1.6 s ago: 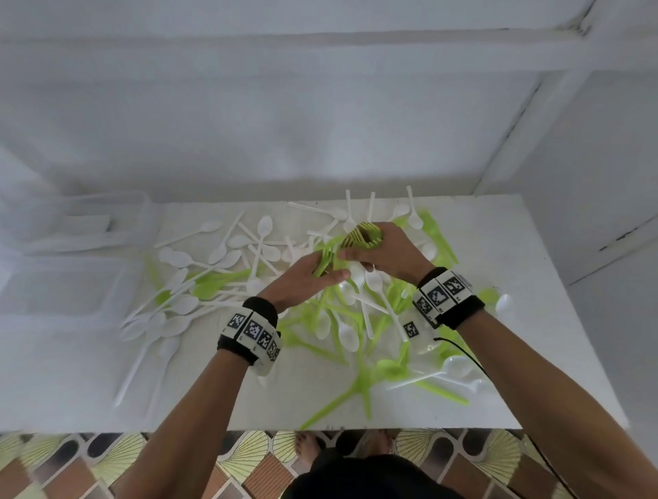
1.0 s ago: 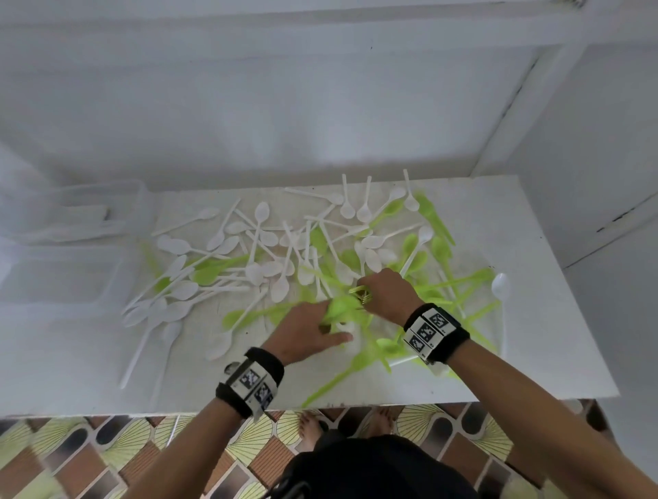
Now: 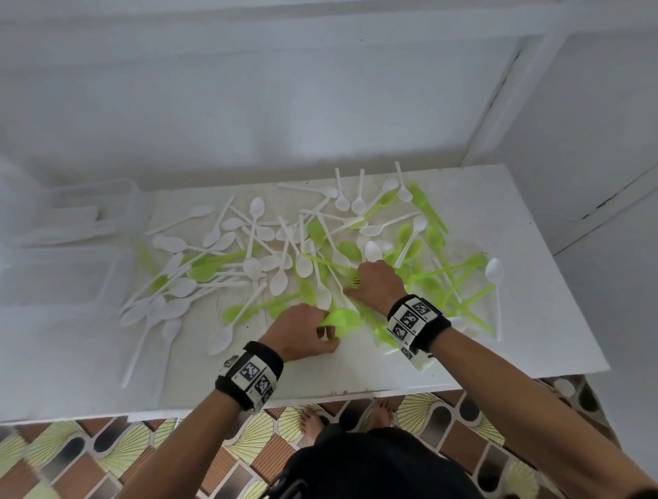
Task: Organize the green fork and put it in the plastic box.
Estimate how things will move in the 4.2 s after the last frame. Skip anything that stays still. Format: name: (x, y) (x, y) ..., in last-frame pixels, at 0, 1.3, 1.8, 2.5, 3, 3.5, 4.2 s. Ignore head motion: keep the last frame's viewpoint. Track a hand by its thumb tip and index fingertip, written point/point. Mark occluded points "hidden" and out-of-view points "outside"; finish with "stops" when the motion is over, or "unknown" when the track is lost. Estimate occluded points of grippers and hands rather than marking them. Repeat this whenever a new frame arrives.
bunch of green plastic forks: (338, 320) hidden (408, 259) (435, 246) (463, 239) (413, 216) (399, 231)
bunch of green plastic forks: (353, 277) (485, 255) (467, 283) (447, 308) (465, 296) (512, 260) (482, 268)
left hand: (336, 341)/(323, 338) (425, 295)/(401, 292) (405, 272)/(392, 285) (442, 260)/(426, 266) (459, 260)/(452, 262) (417, 229)/(414, 243) (406, 242)/(397, 243)
right hand: (345, 288)/(363, 280) (464, 243)/(470, 247) (457, 296)/(455, 286) (457, 320)/(443, 301) (454, 309)/(447, 293) (498, 236)/(501, 241) (481, 282)/(492, 282)

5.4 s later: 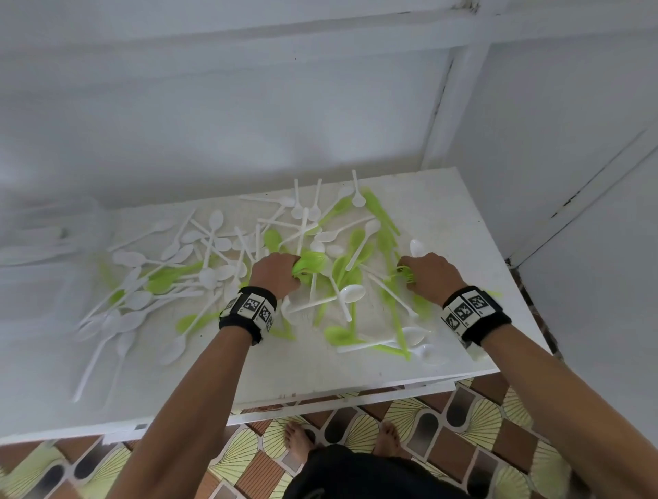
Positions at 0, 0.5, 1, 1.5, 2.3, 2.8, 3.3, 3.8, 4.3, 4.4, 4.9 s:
bunch of green plastic forks: (308, 264) (304, 248) (245, 244) (256, 245) (252, 230) (235, 235) (266, 213) (312, 199) (301, 198) (293, 197) (224, 199)
bunch of green plastic forks: (405, 274) (406, 277) (393, 277) (348, 243) (288, 226) (281, 221) (343, 187) (376, 198) (375, 186) (362, 177) (262, 188)
left hand: (297, 281)/(299, 268) (300, 260)/(285, 262) (225, 266)/(225, 266) (270, 261)/(256, 273) (263, 233)/(265, 244) (248, 223)/(256, 242) (281, 209)/(275, 224) (325, 200)/(316, 211) (314, 197)/(310, 207) (307, 198)/(306, 206) (232, 192)/(247, 197)
right hand: (412, 281)/(403, 269) (406, 284)/(401, 277) (386, 286)/(379, 278) (337, 254)/(335, 256) (266, 216)/(269, 229) (255, 219)/(261, 229) (337, 196)/(343, 203) (379, 209)/(389, 209) (377, 199)/(387, 192) (357, 191)/(363, 188) (241, 191)/(245, 199)

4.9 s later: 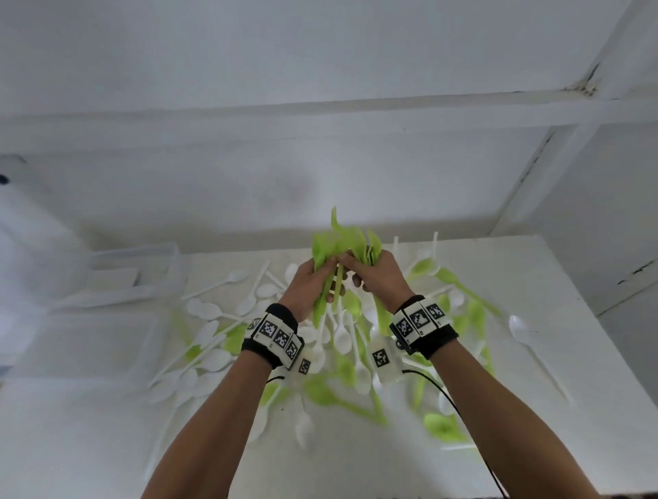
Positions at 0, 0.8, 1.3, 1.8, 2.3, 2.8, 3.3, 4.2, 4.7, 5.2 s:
bunch of green plastic forks: (324, 263) (254, 270) (263, 271) (270, 276) (266, 279) (271, 280) (267, 280) (265, 290) (257, 294) (261, 283)
bunch of green plastic forks: (365, 255) (304, 261) (307, 258) (316, 263) (314, 251) (317, 253) (311, 257) (317, 263) (316, 252) (310, 256)
left hand: (333, 257)/(346, 262) (267, 268)/(270, 265) (275, 266)/(279, 266) (285, 269)/(291, 267) (280, 269)/(293, 271) (279, 266)/(292, 273) (276, 271)/(286, 280) (282, 281)/(293, 288) (265, 276)/(270, 287) (268, 272)/(272, 282)
right hand: (344, 257)/(345, 264) (281, 260)/(283, 260) (283, 257)/(285, 258) (289, 260)/(294, 263) (285, 253)/(289, 253) (291, 251)/(296, 251) (286, 256)/(291, 255) (291, 268)/(296, 268) (294, 259)/(298, 259) (286, 265)/(291, 267)

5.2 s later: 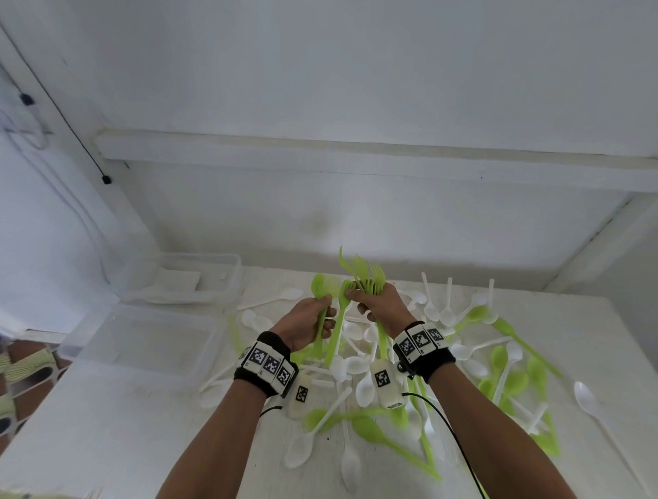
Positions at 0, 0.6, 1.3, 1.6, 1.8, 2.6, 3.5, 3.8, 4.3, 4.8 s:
bunch of green plastic forks: (322, 307) (325, 308) (332, 315) (336, 325) (329, 321) (319, 312) (313, 314) (314, 311) (317, 309) (324, 306)
bunch of green plastic forks: (371, 287) (372, 293) (370, 295) (369, 301) (366, 302) (350, 306) (353, 313) (355, 317) (352, 304) (348, 309)
left hand: (330, 297)/(333, 307) (339, 305)/(346, 304) (334, 295)/(350, 312) (345, 311)/(351, 322) (338, 309)/(346, 314) (322, 307)/(327, 306) (325, 296)/(324, 304) (331, 294)/(329, 301) (320, 290)/(327, 302) (329, 295)/(338, 294)
right hand: (348, 293)/(351, 295) (346, 290)/(348, 293) (345, 287)/(347, 286) (342, 296)/(346, 295) (345, 296)/(345, 300) (330, 311)/(332, 308) (331, 309)/(336, 313) (327, 315)/(334, 316) (336, 304)/(332, 309) (338, 304)/(341, 312)

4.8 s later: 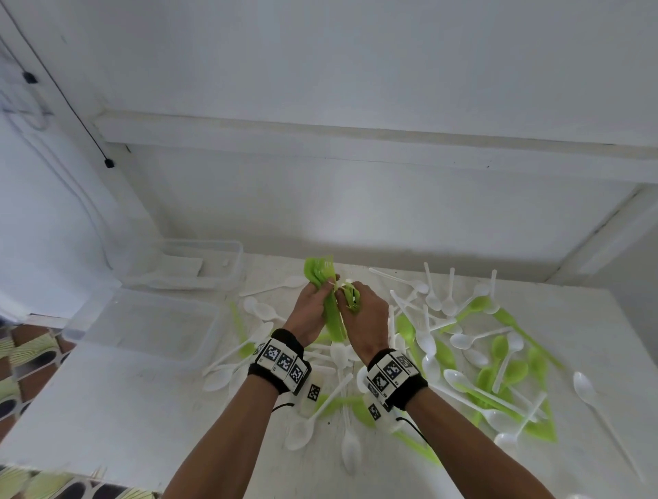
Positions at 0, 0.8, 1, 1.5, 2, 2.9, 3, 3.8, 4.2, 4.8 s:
bunch of green plastic forks: (327, 293) (328, 291) (327, 291) (312, 301) (318, 306) (317, 312) (317, 312) (321, 314) (321, 317) (326, 316)
bunch of green plastic forks: (351, 296) (350, 292) (350, 296) (364, 307) (357, 311) (361, 322) (363, 322) (362, 329) stops
left hand: (332, 282)/(341, 281) (335, 286)/(344, 281) (333, 284)/(344, 283) (329, 284)/(323, 298) (332, 288)/(334, 300) (325, 294)/(333, 299) (328, 295)/(335, 303) (328, 293)/(337, 296) (333, 295)/(346, 295) (334, 297)/(340, 304)
right hand: (340, 291)/(344, 299) (339, 292)/(344, 295) (339, 294)/(338, 295) (355, 287)/(353, 290) (339, 290)/(339, 296) (355, 289)/(347, 305) (356, 294)/(350, 303) (339, 298)/(336, 308) (340, 306)/(334, 311) (354, 306)/(336, 317)

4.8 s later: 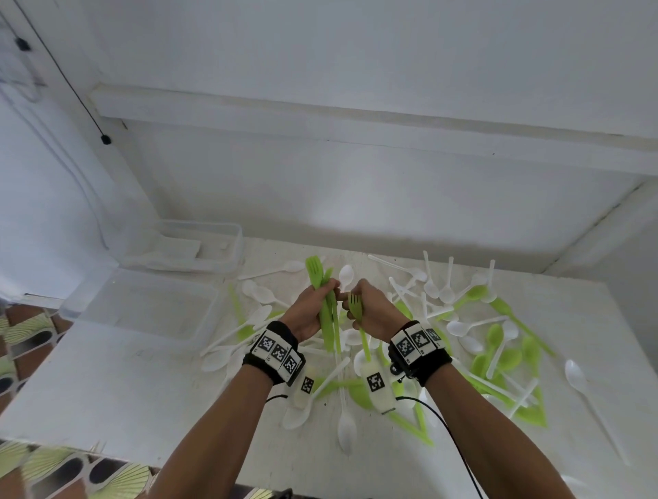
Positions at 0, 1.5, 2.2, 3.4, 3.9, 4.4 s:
bunch of green plastic forks: (325, 300) (326, 311) (323, 314) (323, 318) (318, 316) (316, 293)
bunch of green plastic forks: (359, 317) hidden hidden hidden hidden (337, 312)
left hand: (334, 282)/(340, 289) (339, 295)/(352, 301) (341, 299)/(355, 302) (341, 299)/(357, 303) (334, 300)/(345, 302) (327, 278)/(334, 278)
right hand: (353, 291)/(335, 302) (357, 286)/(353, 281) (354, 284)/(348, 278) (349, 292)/(351, 288) (340, 294)/(343, 291) (325, 301)/(329, 311)

